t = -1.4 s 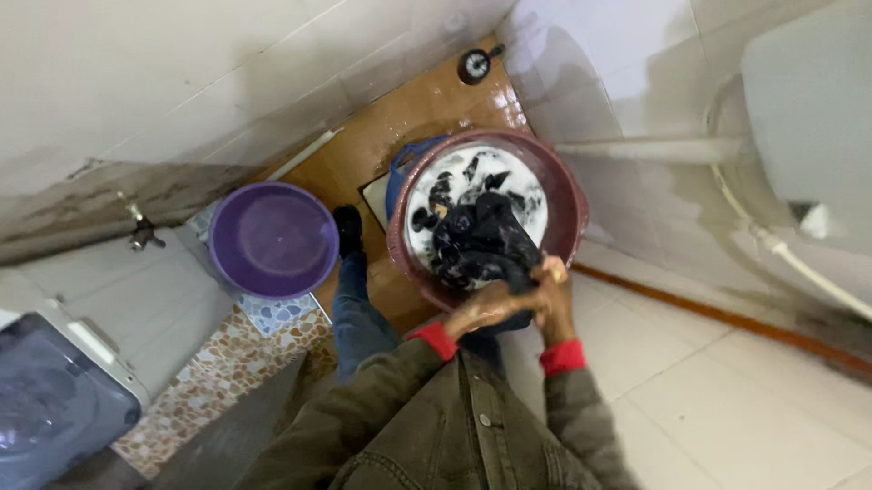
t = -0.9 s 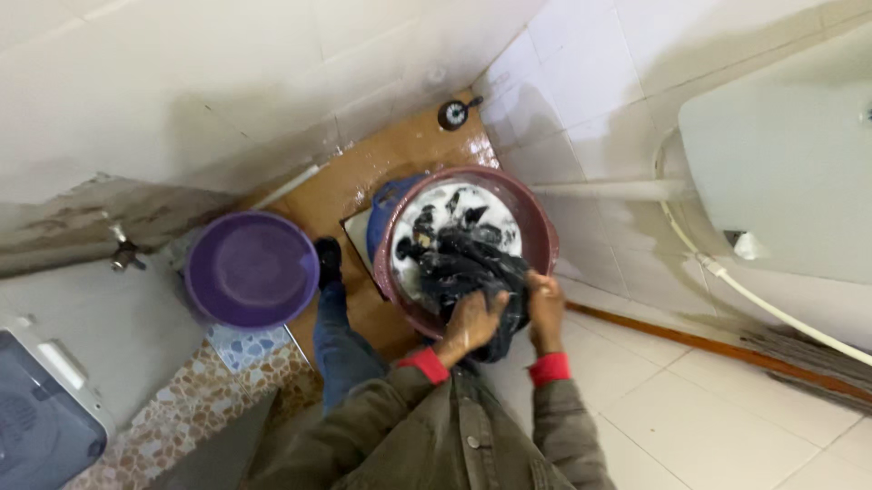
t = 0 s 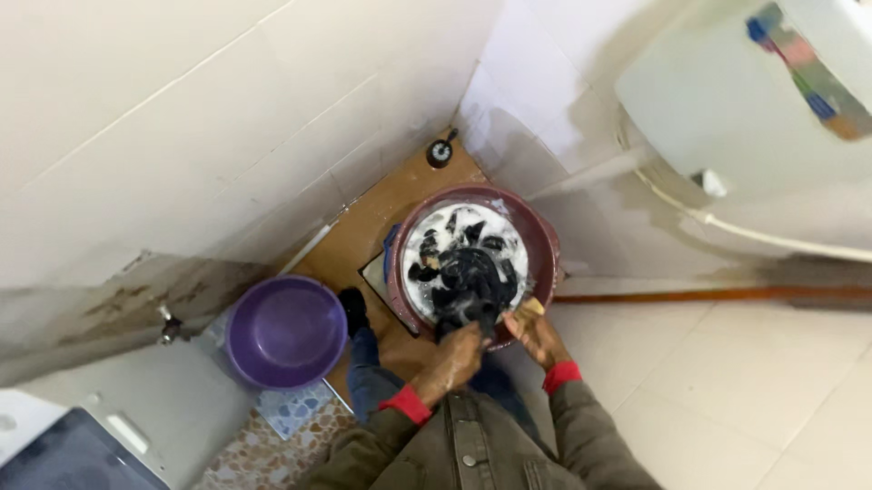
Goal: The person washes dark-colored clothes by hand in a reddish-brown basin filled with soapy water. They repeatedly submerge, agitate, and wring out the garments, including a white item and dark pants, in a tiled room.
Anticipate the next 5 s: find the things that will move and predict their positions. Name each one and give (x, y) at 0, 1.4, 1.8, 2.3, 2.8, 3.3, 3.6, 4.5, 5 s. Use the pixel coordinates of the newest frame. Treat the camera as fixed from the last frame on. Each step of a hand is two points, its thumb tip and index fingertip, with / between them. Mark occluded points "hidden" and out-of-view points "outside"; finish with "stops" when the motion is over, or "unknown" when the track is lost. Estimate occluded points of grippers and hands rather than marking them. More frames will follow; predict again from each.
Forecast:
dark wet garment: (470, 289) (522, 290) (493, 283) (458, 279) (461, 268) (473, 264) (473, 250) (466, 281) (473, 283)
yellowish soap bar: (531, 309) hidden (491, 233) stops
left hand: (486, 344)/(480, 347) (427, 274)/(431, 251) (418, 276)/(425, 262) (476, 297)/(478, 285) (463, 270)/(488, 287) (501, 277)/(487, 276) (509, 284)/(492, 273) (483, 275)/(475, 279) (464, 265)/(474, 266)
right hand: (523, 303)/(514, 302) (625, 316)/(620, 284) (571, 320)/(565, 290) (498, 302)/(491, 281) (470, 295)/(474, 293) (503, 260)/(507, 259) (493, 270)/(495, 250) (480, 262)/(494, 259) (476, 294)/(479, 274)

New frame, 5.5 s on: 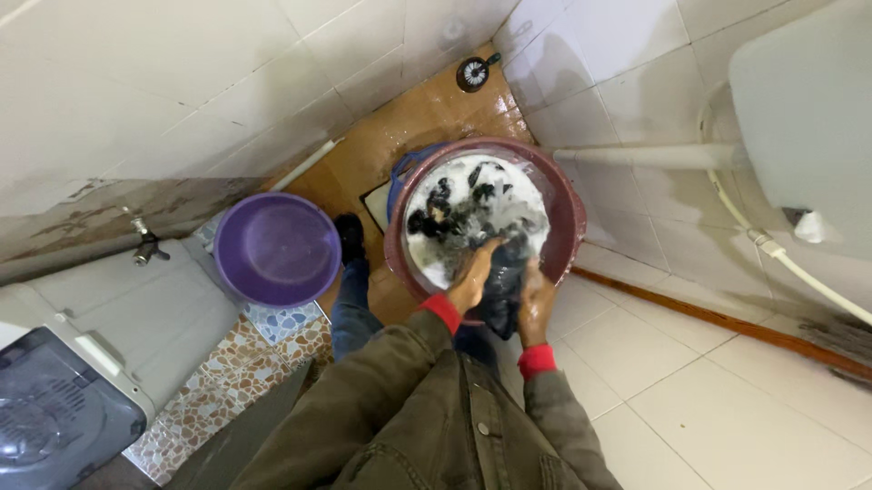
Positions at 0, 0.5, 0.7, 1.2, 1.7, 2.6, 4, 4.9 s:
dark wet garment: (504, 282) (490, 293) (469, 274) (479, 277) (482, 249) (497, 287) (497, 285) (515, 283)
left hand: (504, 242)/(511, 251) (508, 268)/(520, 274) (523, 276)/(526, 272) (501, 269)/(516, 283) (509, 274)/(504, 271) (505, 281)/(506, 258) (495, 255)/(493, 257) (534, 265)/(532, 261)
right hand: (521, 273)/(521, 262) (485, 348)/(505, 263) (495, 298)/(502, 257) (473, 324)/(479, 313) (514, 272)/(531, 267) (519, 286)/(520, 287) (524, 282)/(519, 276) (498, 330)/(531, 280)

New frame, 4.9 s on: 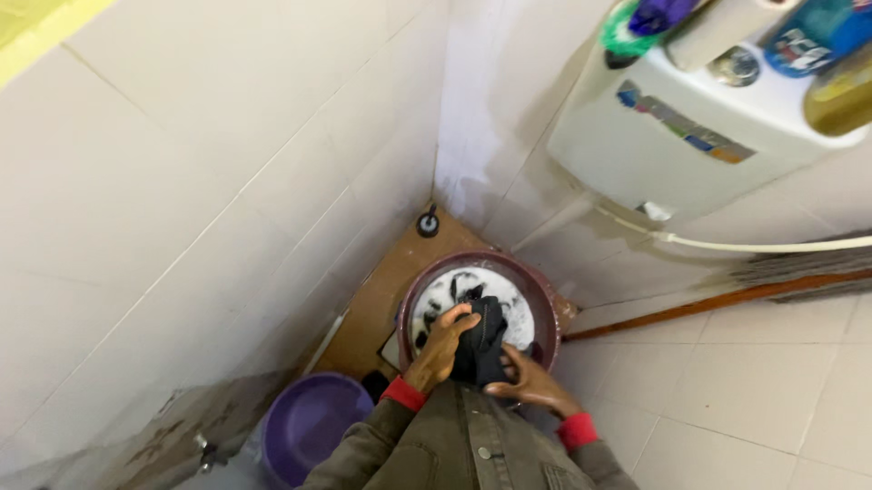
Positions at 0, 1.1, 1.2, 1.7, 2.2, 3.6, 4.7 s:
dark wet garment: (480, 343) (500, 361) (481, 353) (467, 342) (459, 354) (497, 380) (478, 309)
left hand: (477, 319)/(479, 319) (458, 358)/(463, 335) (472, 385)/(484, 359) (468, 365)/(457, 358) (450, 354)/(432, 357) (492, 328)/(488, 323) (463, 299)/(449, 294)
right hand: (486, 390)/(501, 343) (554, 371)/(547, 350) (530, 374)/(522, 353) (507, 343)/(498, 339) (508, 345)/(528, 327) (518, 344)/(521, 346) (520, 312)/(519, 304)

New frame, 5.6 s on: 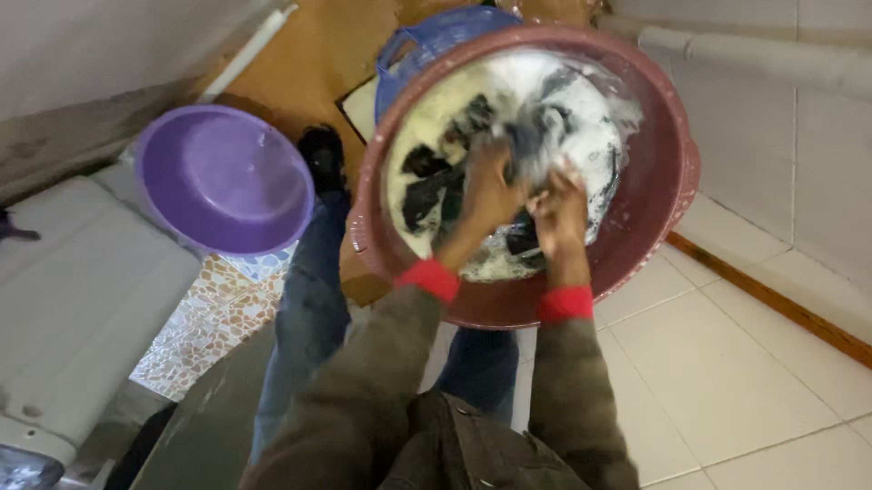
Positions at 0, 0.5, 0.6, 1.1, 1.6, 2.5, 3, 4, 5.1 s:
dark wet garment: (529, 163) (519, 240) (506, 242) (510, 221) (522, 262) (505, 267) (524, 247) (588, 247) (528, 273)
yellowish soap bar: (570, 270) (531, 307) (502, 324) (546, 303) (589, 281) (581, 285) (576, 287) hidden hidden
left hand: (525, 179)/(514, 152) (494, 259)/(520, 264) (504, 257)/(519, 268) (481, 243)/(499, 249) (541, 284)/(528, 272) (536, 291)/(531, 281) (517, 235)/(505, 220) (606, 290)/(555, 211) (531, 332)/(532, 295)
right hand: (558, 176)/(555, 166) (506, 300)/(542, 276) (485, 314)/(518, 291) (467, 299)/(472, 270) (556, 273)/(563, 266) (584, 261)/(573, 249) (538, 288)/(562, 266) (601, 218)/(617, 195) (573, 266)/(562, 262)

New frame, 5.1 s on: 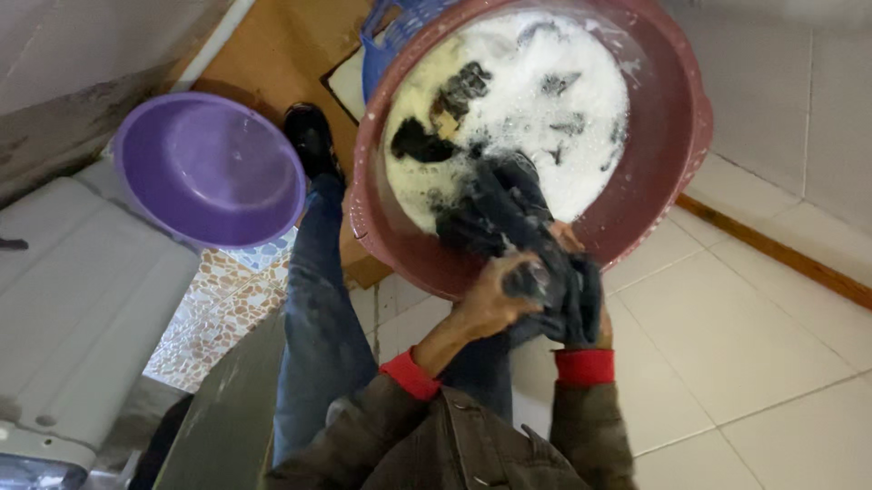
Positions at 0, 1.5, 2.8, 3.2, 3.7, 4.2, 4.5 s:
dark wet garment: (531, 245) (520, 204) (483, 201) (478, 193) (498, 214) (489, 206) (516, 200)
yellowish soap bar: hidden (520, 288) hidden hidden (601, 130) stops
left hand: (538, 305)/(537, 267) (539, 194)/(543, 195) (488, 224)/(507, 212) (488, 222)/(508, 211) (489, 235)/(521, 233) (458, 213)/(441, 167) (476, 183)/(471, 162)
right hand: (577, 234)/(566, 231) (502, 263)/(522, 280) (511, 238)/(503, 208) (497, 245)/(483, 212) (601, 204)/(583, 191) (518, 255)/(534, 235) (539, 257)/(549, 243)

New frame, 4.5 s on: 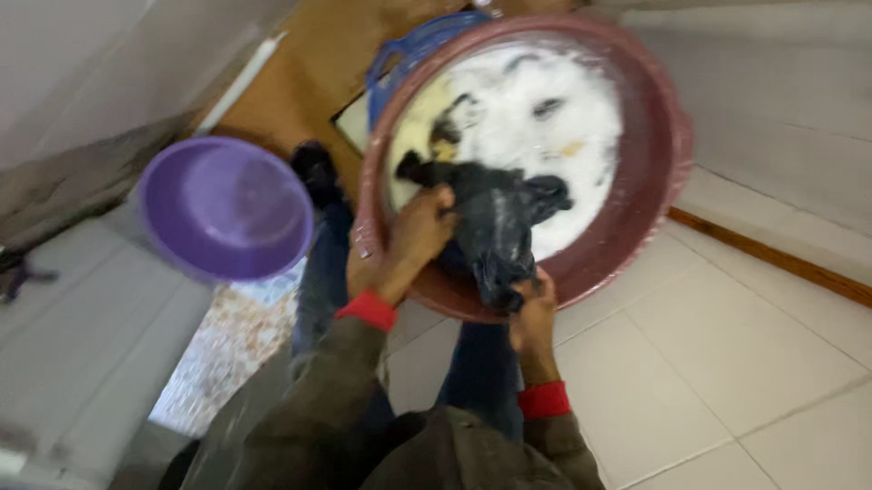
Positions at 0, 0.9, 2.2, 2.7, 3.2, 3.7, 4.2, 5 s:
dark wet garment: (493, 225) (509, 194) (479, 249) (478, 282) (477, 283) (509, 296) (495, 330) (596, 358)
left hand: (452, 213)/(445, 194) (472, 151)/(468, 130) (487, 262)/(493, 255) (436, 277)/(454, 275) (493, 302)/(501, 274) (534, 339)/(512, 312) (490, 264)/(506, 256) (502, 282)/(495, 255)
right hand: (524, 277)/(533, 262) (496, 151)/(508, 137) (528, 226)/(526, 233) (505, 297)/(503, 256) (531, 273)/(535, 282) (523, 299)/(525, 270) (536, 360)/(546, 334) outside/(781, 486)

